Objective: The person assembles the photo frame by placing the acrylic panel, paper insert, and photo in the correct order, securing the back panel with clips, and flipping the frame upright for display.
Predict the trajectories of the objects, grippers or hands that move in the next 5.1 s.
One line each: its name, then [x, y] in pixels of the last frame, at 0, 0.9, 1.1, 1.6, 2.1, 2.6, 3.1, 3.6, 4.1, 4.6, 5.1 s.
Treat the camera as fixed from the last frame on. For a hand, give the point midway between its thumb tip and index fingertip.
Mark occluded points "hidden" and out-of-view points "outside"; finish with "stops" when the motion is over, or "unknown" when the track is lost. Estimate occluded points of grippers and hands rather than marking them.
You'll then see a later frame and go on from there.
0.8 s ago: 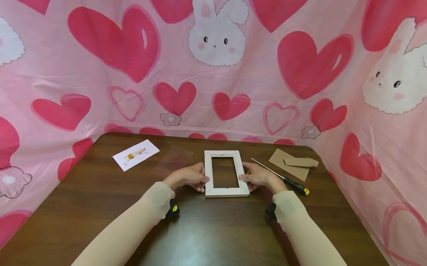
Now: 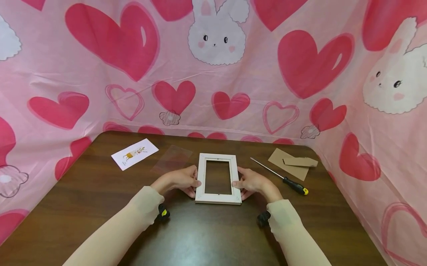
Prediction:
clear acrylic panel: [172, 162] [172, 162] [172, 162] [172, 162] [172, 162] [172, 163] [170, 161] [172, 156] [179, 157] [188, 160] [201, 168]
left hand: [198, 184] [192, 181] [182, 168] [164, 160] [162, 162] [161, 161] [159, 159] [163, 150] [170, 153] [179, 159] [192, 168]

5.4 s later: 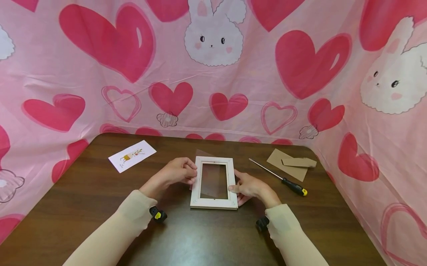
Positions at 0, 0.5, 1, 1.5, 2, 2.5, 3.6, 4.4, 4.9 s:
clear acrylic panel: [209, 174] [213, 178] stops
left hand: [196, 173] [201, 177] [204, 177] [206, 172] [208, 177] [208, 178] [208, 180] [185, 157] [150, 149]

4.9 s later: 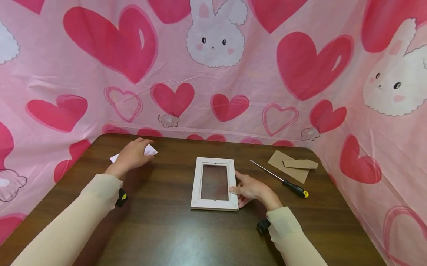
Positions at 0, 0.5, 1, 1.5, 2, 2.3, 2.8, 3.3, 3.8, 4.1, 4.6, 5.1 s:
white photo card with drawing: [134, 155] [135, 156] [137, 157] [138, 157] [138, 158] [140, 154] [143, 148] [157, 144] [183, 149] [192, 156] [205, 167] [212, 177]
left hand: [151, 149] [137, 157] [138, 160] [140, 160] [139, 164] [140, 160] [137, 148] [149, 140] [172, 144] [181, 150] [195, 161] [202, 170]

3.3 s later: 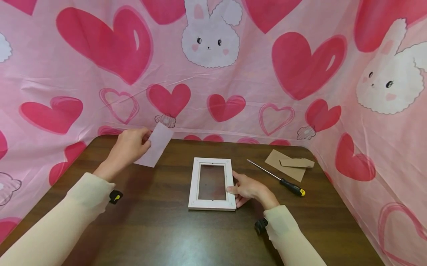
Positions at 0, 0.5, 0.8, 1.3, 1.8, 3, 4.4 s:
white photo card with drawing: [153, 145] [180, 150] [189, 157] [202, 167] [209, 178] [213, 182] [212, 182]
left hand: [146, 141] [169, 145] [178, 151] [192, 162] [199, 170] [204, 178] [203, 174]

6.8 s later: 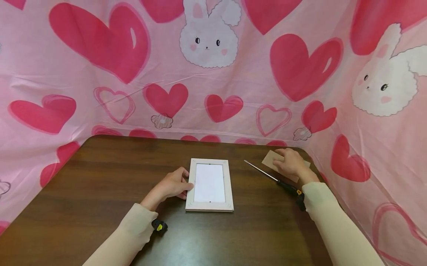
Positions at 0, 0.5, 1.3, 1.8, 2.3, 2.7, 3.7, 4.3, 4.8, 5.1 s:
brown back panel with stand: [284, 166] [283, 165] [286, 169] [291, 167] [292, 164] [288, 155] [237, 165] [220, 173] [211, 179] [210, 180]
right hand: [276, 157] [283, 163] [288, 164] [295, 162] [299, 157] [297, 148] [247, 161] [228, 168] [219, 173] [218, 174]

